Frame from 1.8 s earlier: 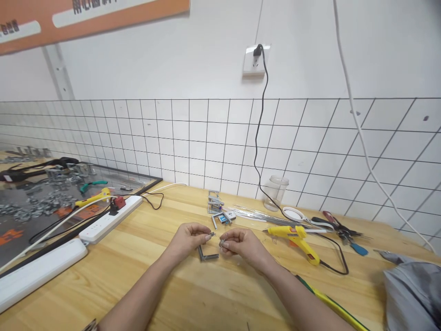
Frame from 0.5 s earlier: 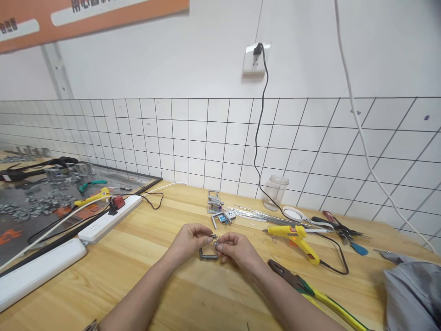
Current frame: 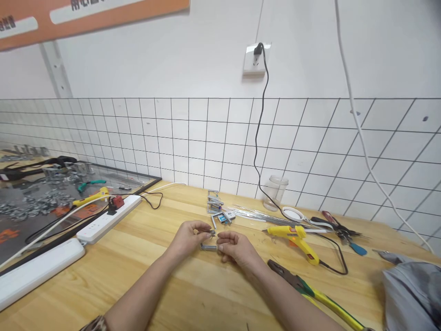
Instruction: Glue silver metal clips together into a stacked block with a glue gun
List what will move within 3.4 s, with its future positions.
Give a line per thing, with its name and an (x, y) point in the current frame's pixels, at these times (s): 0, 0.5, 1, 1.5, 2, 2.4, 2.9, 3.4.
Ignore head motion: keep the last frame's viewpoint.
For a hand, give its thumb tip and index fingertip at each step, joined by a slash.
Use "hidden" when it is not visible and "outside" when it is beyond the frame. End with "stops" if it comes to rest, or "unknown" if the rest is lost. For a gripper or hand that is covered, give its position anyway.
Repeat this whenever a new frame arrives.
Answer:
silver metal clip assembly: (208, 244) (205, 233) (205, 228) (204, 227) (202, 215) (206, 211) (206, 211) (207, 215)
left hand: (211, 234)/(212, 231) (207, 223)/(209, 222) (205, 224)/(209, 220) (203, 222)/(204, 216) (204, 205)/(203, 204) (207, 204)/(206, 203) (204, 205)/(203, 200) (233, 260)/(234, 251)
right hand: (217, 249)/(219, 237) (220, 243)/(222, 234) (220, 242)/(222, 235) (220, 242)/(222, 235) (221, 240)/(223, 234) (222, 239)/(223, 233) (222, 236)/(224, 231) (253, 241)/(249, 236)

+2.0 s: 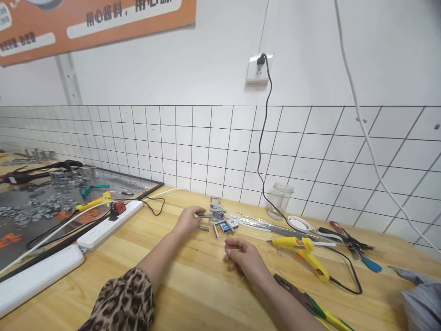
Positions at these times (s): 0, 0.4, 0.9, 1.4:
left hand: (206, 213)/(205, 211) (209, 212)/(209, 210) (207, 212)/(206, 207) (236, 274)/(238, 265)
right hand: (224, 250)/(226, 244) (224, 250)/(226, 243) (225, 246)/(226, 241) (258, 254)/(254, 248)

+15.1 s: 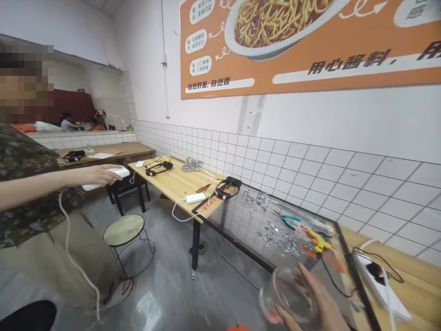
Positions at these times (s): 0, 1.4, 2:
clear plastic jar: (286, 296) (191, 174) (196, 169)
left hand: (171, 302)/(173, 291) (162, 166)/(163, 167) (168, 188)/(170, 184)
right hand: (282, 303)/(298, 267) (191, 173)/(198, 169) (196, 169)/(203, 167)

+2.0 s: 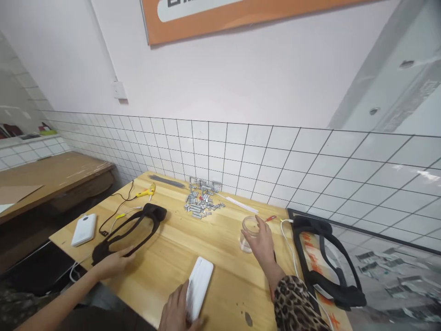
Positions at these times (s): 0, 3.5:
clear plastic jar: (249, 234) (232, 240)
right hand: (245, 229)/(256, 217) (181, 243)/(184, 237)

